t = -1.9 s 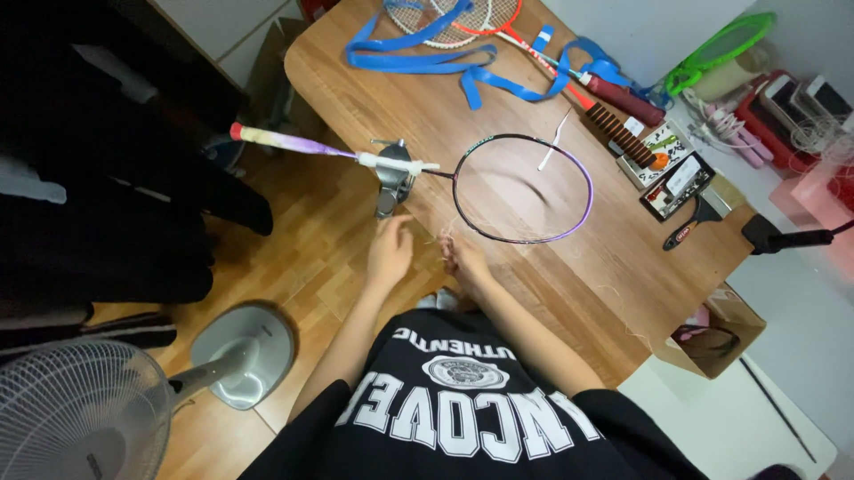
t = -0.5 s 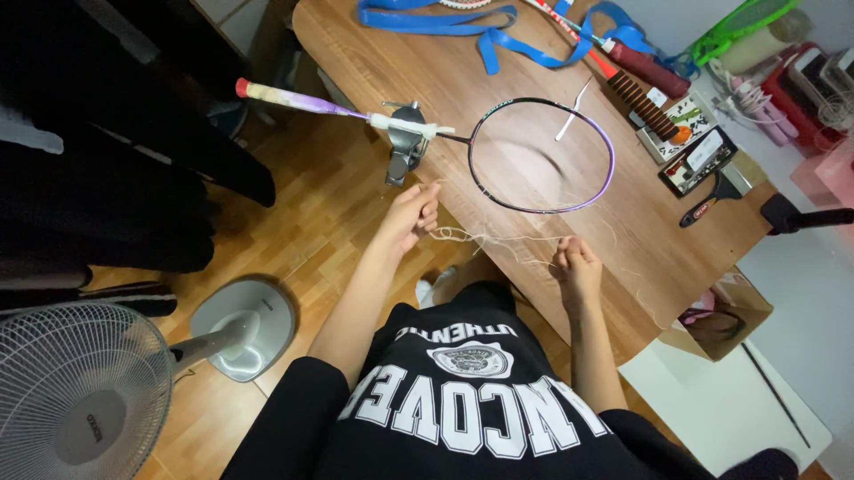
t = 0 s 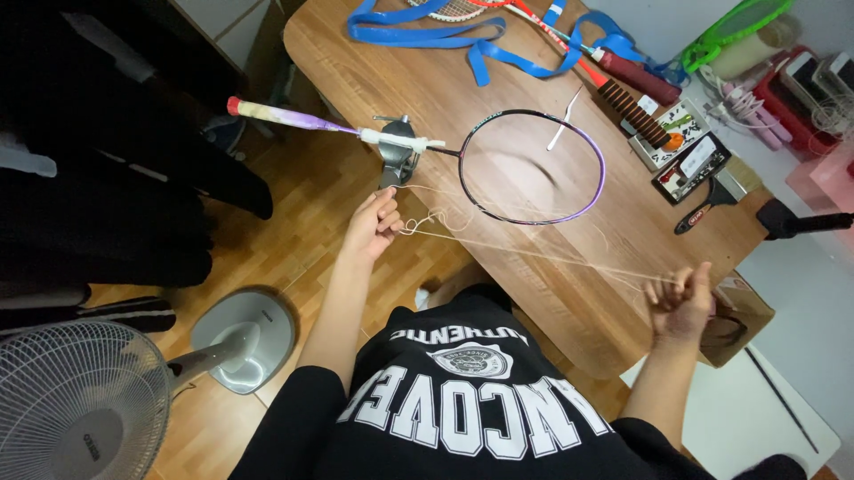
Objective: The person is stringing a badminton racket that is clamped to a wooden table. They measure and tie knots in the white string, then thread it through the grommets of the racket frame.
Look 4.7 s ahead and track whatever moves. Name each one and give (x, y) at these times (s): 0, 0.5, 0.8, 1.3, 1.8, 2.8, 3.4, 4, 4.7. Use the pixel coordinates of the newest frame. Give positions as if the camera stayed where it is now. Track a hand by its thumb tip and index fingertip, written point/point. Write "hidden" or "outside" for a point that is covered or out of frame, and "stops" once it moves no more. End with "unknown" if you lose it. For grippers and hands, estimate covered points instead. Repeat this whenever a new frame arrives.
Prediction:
white racket string: (470, 237) (455, 246) (424, 255) (364, 280) (366, 255) (396, 246) (379, 265) (390, 260) (447, 250)
left hand: (389, 190)/(390, 194) (386, 202)/(391, 202) (380, 220)/(398, 180) (318, 241)/(351, 217) (348, 249)/(375, 215) (345, 290)/(354, 219) (364, 314)/(385, 238) (381, 318)/(394, 240) (340, 272)/(327, 209)
right hand: (712, 260)/(688, 295) (625, 267)/(633, 297) (470, 319)/(479, 328) (446, 273)/(456, 269) (352, 303)/(369, 256) (603, 243)/(586, 237) (393, 289)/(398, 247) (397, 268)/(405, 265) (617, 246)/(602, 262)

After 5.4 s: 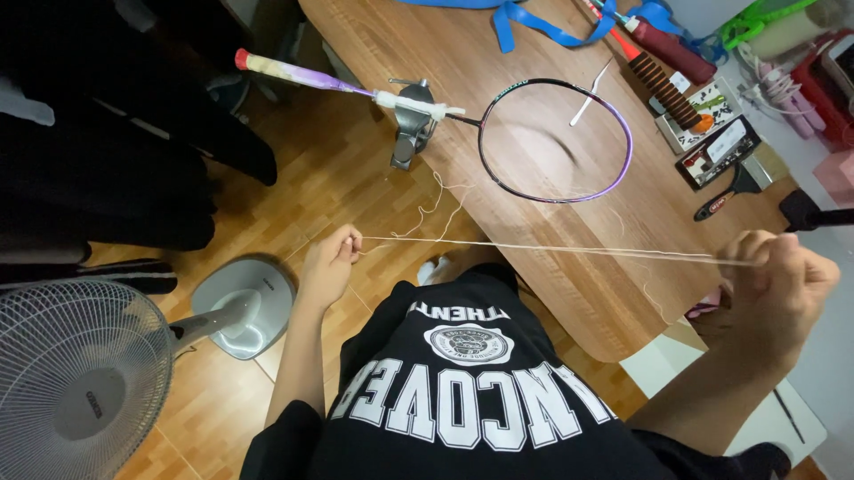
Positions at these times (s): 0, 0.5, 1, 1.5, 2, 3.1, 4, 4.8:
white racket string: (494, 244) (509, 234) (600, 277) (560, 229) (486, 237) (479, 226) (484, 229) (478, 217)
left hand: (350, 237)/(356, 246) (403, 268)/(413, 281) (541, 203)/(567, 210) (529, 223)/(543, 213) (483, 224)/(486, 200) (470, 221)/(464, 205) (479, 226)/(478, 217) (473, 222)/(470, 220)
right hand: (757, 230)/(740, 274) (725, 299)/(695, 305) (725, 370)/(693, 373) (628, 271)/(639, 280) (492, 238)/(488, 214) (484, 222)/(488, 217) (487, 223)/(487, 221) (482, 223)/(483, 213)

